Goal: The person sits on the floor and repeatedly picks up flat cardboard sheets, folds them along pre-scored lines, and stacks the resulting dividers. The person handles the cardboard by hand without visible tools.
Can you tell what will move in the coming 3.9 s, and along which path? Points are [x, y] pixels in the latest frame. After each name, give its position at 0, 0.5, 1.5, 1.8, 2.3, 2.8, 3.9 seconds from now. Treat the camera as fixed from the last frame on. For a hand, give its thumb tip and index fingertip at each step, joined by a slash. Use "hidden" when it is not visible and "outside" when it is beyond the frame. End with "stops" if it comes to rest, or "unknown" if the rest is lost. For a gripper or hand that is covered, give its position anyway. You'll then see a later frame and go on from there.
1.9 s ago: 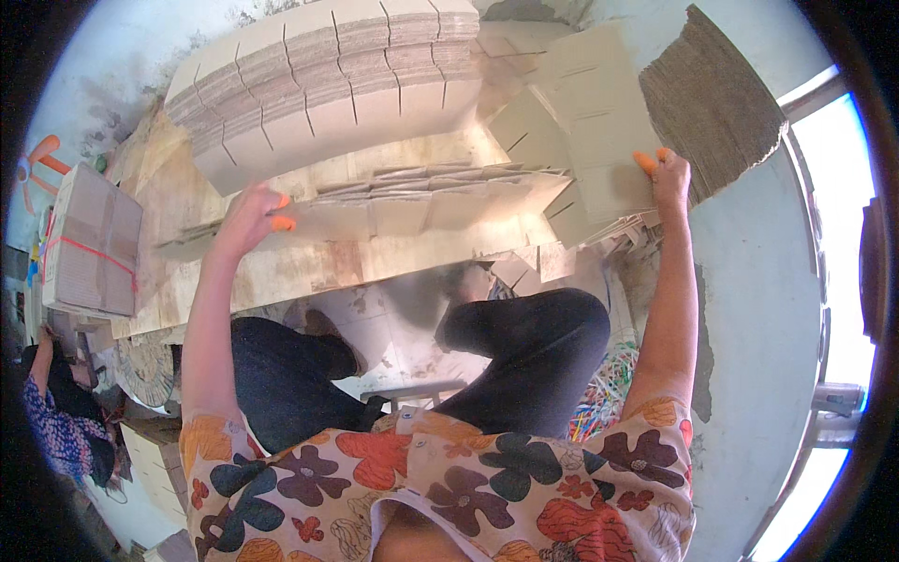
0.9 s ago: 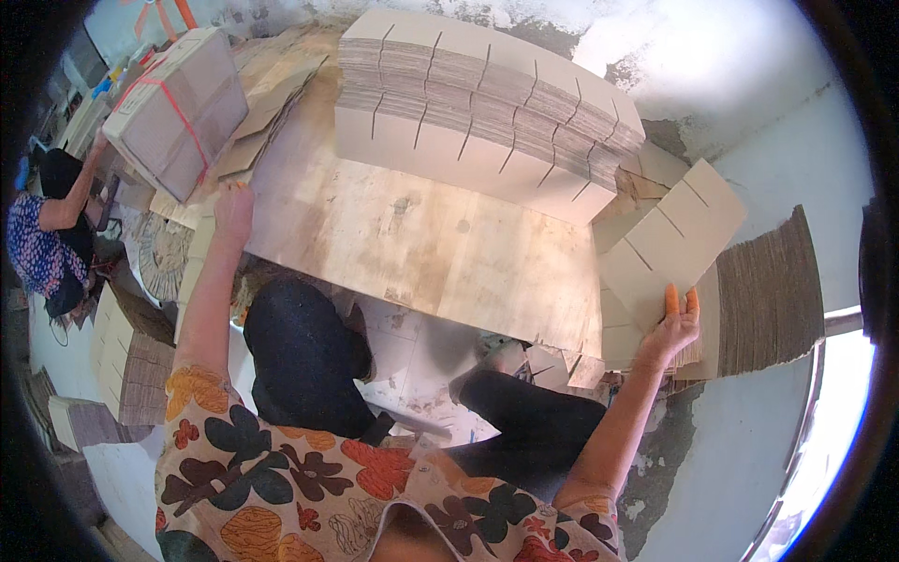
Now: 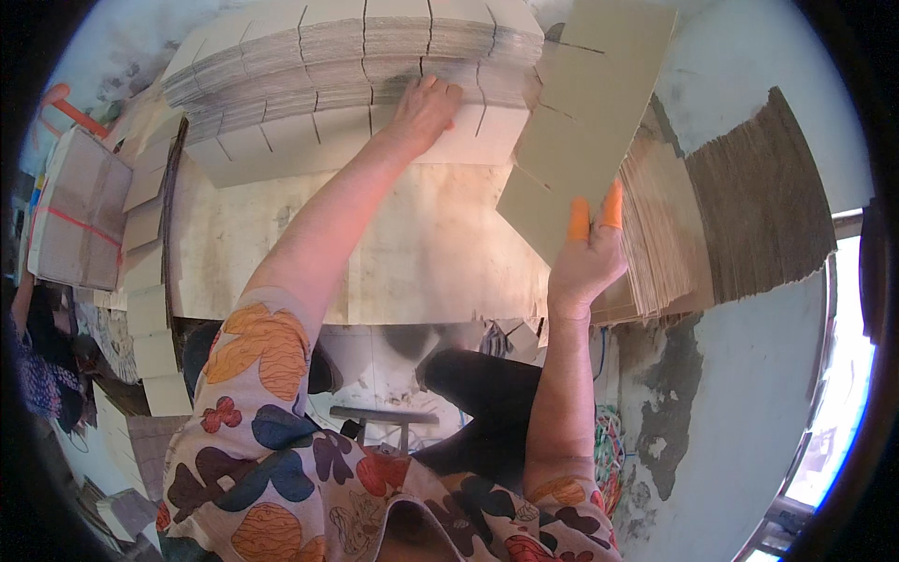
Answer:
short slotted cardboard strip: [587, 126] [579, 138] [557, 138] [570, 149] [559, 138] [545, 141] [543, 154]
long slotted cardboard strip: [351, 133] [357, 156] [363, 229] [385, 264] [417, 269] [420, 266] [423, 296]
long slotted cardboard strip: hidden hidden hidden hidden [355, 132] [355, 153] [416, 240]
left hand: [447, 120]/[453, 97] [455, 151]/[462, 151] [489, 225]/[492, 218] [513, 260]/[519, 251] [458, 126]/[456, 94] [456, 132]/[459, 127] [448, 120]/[448, 89]
right hand: [583, 204]/[621, 182] [573, 211]/[612, 184] [543, 231]/[580, 202] [542, 248]/[581, 210] [532, 266]/[576, 220] [532, 257]/[568, 214] [525, 295]/[559, 254]

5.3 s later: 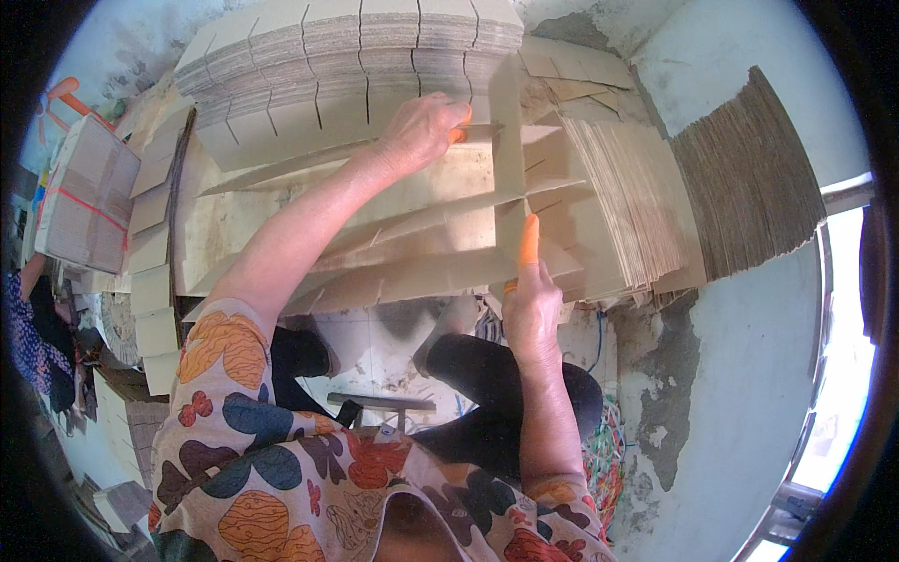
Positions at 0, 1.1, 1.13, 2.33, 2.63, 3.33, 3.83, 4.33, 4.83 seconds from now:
short slotted cardboard strip: [510, 162] [501, 232] stops
long slotted cardboard strip: [400, 281] [372, 290] [372, 290] [334, 289] [330, 288] [337, 292] [366, 290] stops
long slotted cardboard strip: [400, 228] [319, 246] [319, 246] [319, 246] [319, 246] [319, 246] [354, 214] [363, 213] [363, 213]
long slotted cardboard strip: [351, 157] [268, 250] [268, 250] [268, 250] [268, 250] [268, 250] [268, 250] [327, 179] [347, 180]
short slotted cardboard strip: hidden [591, 216] [592, 206] [470, 219] [460, 228] [444, 221] [444, 220] [446, 223] [441, 230]
left hand: [462, 134]/[454, 123] [340, 274]/[326, 254] [340, 274]/[327, 252] [420, 272]/[417, 257] [425, 273]/[422, 259] [430, 272]/[422, 261] [397, 200]/[395, 193] [391, 141]/[379, 127] [379, 170]/[377, 149]
right hand: [515, 283]/[540, 221] [621, 239]/[635, 228] [626, 235]/[640, 224] [540, 261]/[558, 207] [533, 259]/[540, 205] [501, 281]/[501, 264] [500, 286]/[499, 234] [496, 294]/[499, 245] [501, 280]/[500, 242]

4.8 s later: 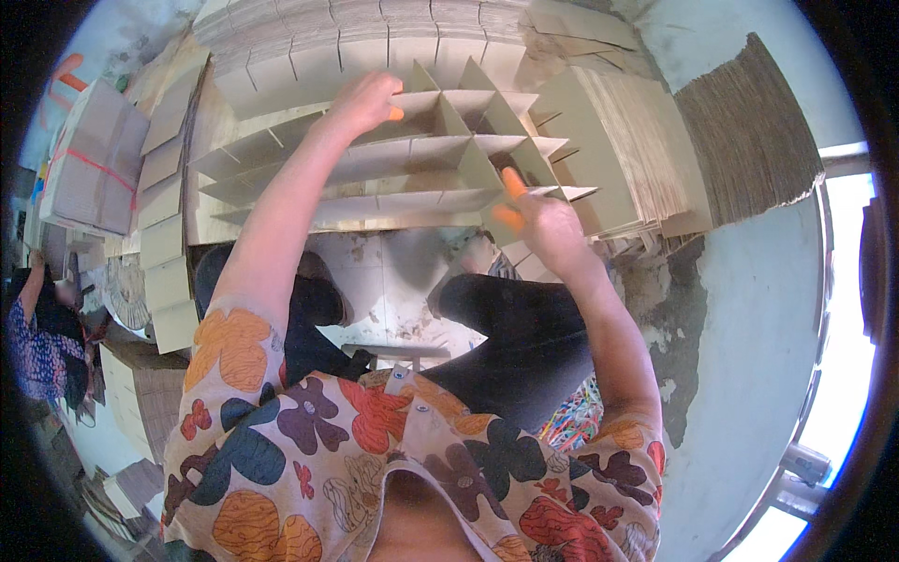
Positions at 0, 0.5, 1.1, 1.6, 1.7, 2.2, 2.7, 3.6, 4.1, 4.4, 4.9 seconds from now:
long slotted cardboard strip: [393, 211] [393, 211] [393, 211] [381, 211] [380, 212] [388, 206] [395, 212] [391, 214] [377, 219] [383, 215] [385, 215]
short slotted cardboard strip: hidden [590, 145] [646, 81] [430, 127] [426, 130] [409, 143] [408, 156] [419, 151] stops
short slotted cardboard strip: hidden hidden hidden hidden hidden hidden hidden [653, 89] [387, 127] [379, 127] [377, 123]
left hand: [397, 109]/[395, 90] [358, 149]/[346, 122] [369, 199]/[349, 169] [399, 207]/[392, 198] [401, 207]/[393, 199] [404, 205]/[398, 199] [403, 204]/[396, 197] [361, 223]/[349, 194] [364, 216]/[354, 210] stops
right hand: [520, 209]/[518, 171] [612, 188]/[631, 170] [657, 149]/[671, 143] [507, 168]/[515, 111] [501, 171]/[507, 117] [481, 173]/[472, 130] [461, 192]/[460, 180] [653, 149]/[674, 139] [445, 167]/[440, 103] [430, 162]/[421, 103] [434, 167]/[425, 110]

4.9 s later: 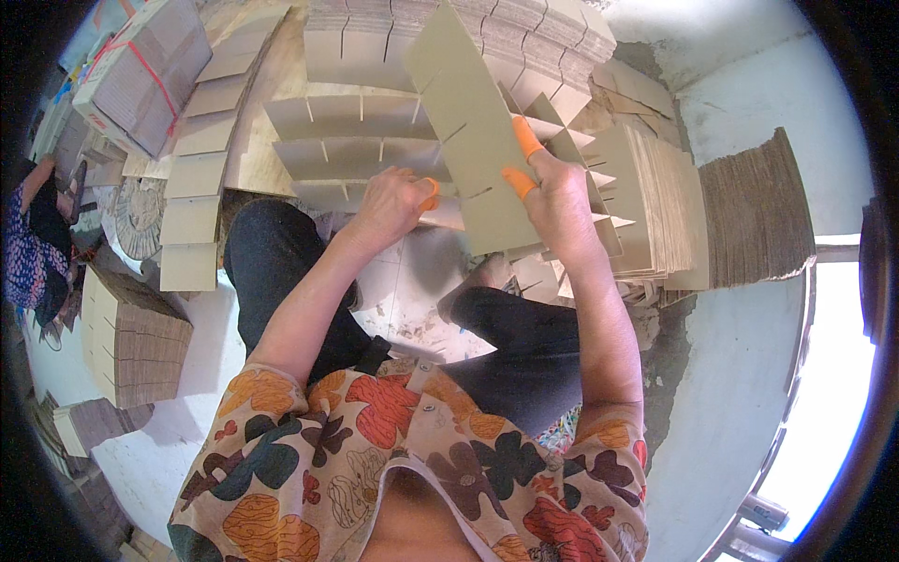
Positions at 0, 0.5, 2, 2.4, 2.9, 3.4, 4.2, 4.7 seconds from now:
long slotted cardboard strip: [441, 211] [441, 211] [436, 208] [436, 208] [436, 208] [436, 208] [411, 210] [414, 208]
long slotted cardboard strip: [410, 117] [410, 117] [434, 115] stops
short slotted cardboard strip: [471, 126] [449, 141] [454, 166] [502, 167] stops
short slotted cardboard strip: hidden hidden hidden [625, 196] [630, 190] [648, 128] [413, 125] [398, 138]
left hand: [430, 201]/[423, 198] [434, 200]/[428, 196] [392, 96]/[393, 93] [392, 101]/[400, 85] [352, 166]/[348, 136] [364, 207]/[354, 175] [368, 199]/[362, 194] [366, 196]/[363, 190]
right hand: [513, 179]/[520, 130] [484, 190]/[481, 145] [496, 187]/[488, 173] [641, 232]/[660, 215] [648, 220]/[659, 227] [661, 183]/[687, 169] [463, 169]/[475, 159] [437, 189]/[438, 183]

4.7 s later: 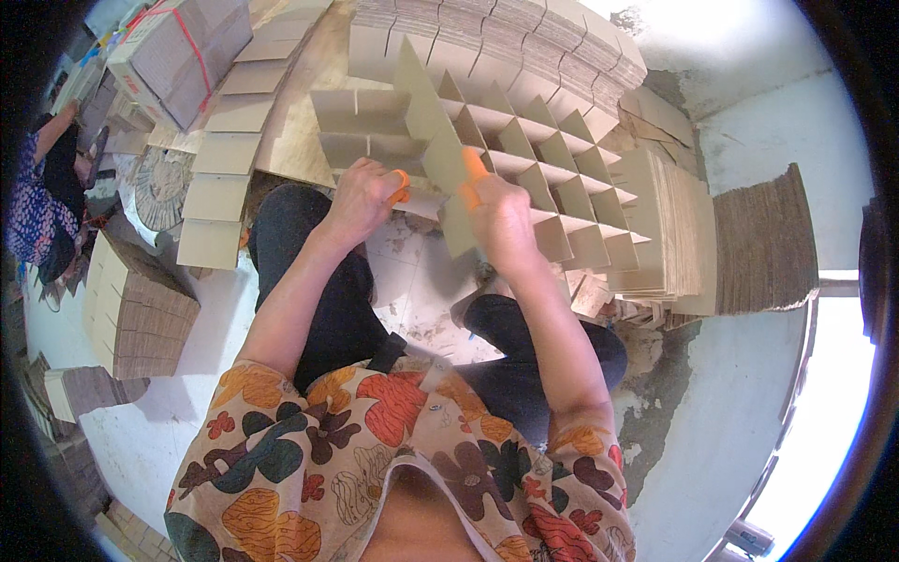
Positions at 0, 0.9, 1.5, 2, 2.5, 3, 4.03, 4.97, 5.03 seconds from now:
long slotted cardboard strip: [442, 211] [467, 207] [467, 207] [452, 205] [469, 212] [482, 213] [479, 216] hidden hidden
long slotted cardboard strip: [476, 123] [476, 123] [476, 123] hidden hidden hidden [449, 110] hidden hidden
short slotted cardboard strip: hidden [637, 205] [672, 208] [482, 112] [395, 106] [376, 127] [383, 157] hidden hidden
cardboard divider grid: hidden hidden hidden hidden hidden hidden [471, 146] [378, 108] [359, 83]
left hand: [399, 193]/[398, 188] [394, 187]/[398, 156] [370, 183]/[367, 148] [361, 183]/[361, 167] [364, 184]/[365, 171] [367, 179]/[368, 167] [389, 184]/[407, 121] [372, 148]/[381, 138] [341, 143]/[356, 124]
right hand: [472, 193]/[474, 188] [632, 220]/[643, 199] [670, 252]/[685, 255] [535, 171]/[564, 139] [429, 153]/[439, 153] [405, 174]/[411, 170] [533, 118]/[574, 107] [531, 163]/[517, 131] [545, 165]/[534, 128]

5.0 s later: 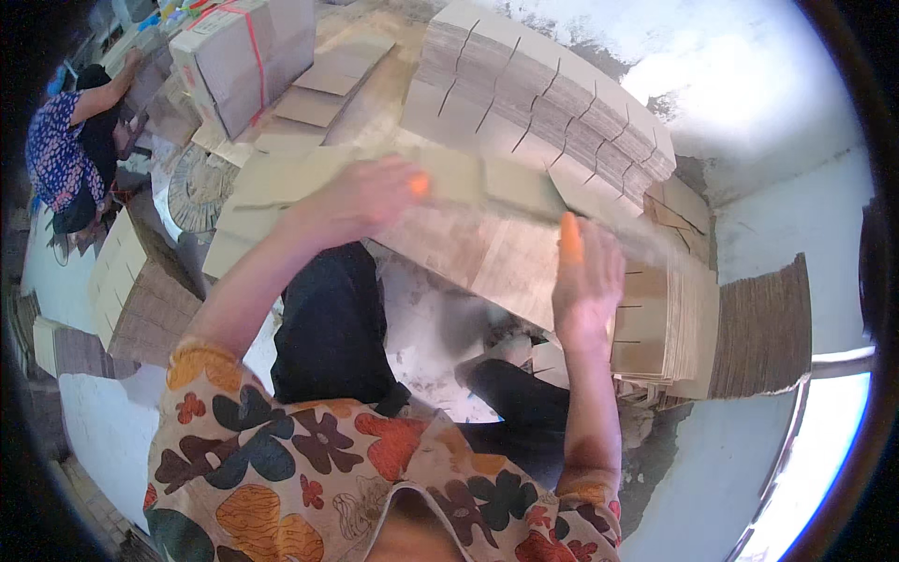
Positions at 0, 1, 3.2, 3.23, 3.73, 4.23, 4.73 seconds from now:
cardboard divider grid: [449, 183] [324, 123] [361, 140] stops
short slotted cardboard strip: [641, 316] [637, 302] [662, 233] [665, 235] [661, 238] [656, 230] [658, 229]
long slotted cardboard strip: hidden [518, 162] [497, 221] [497, 220] [518, 260] [533, 269] [533, 269]
long slotted cardboard strip: hidden hidden [550, 169] [550, 169] [550, 169] [528, 160] [540, 182]
left hand: [389, 200]/[407, 186] [333, 158]/[323, 143] [600, 261]/[607, 258] [600, 260]/[607, 257] [614, 278]/[615, 250] [582, 174]/[591, 167] [598, 202]/[607, 202]
right hand: [574, 255]/[570, 221] [650, 346]/[669, 345] [637, 284]/[662, 275] [636, 285]/[662, 276] [623, 300]/[654, 279] stops

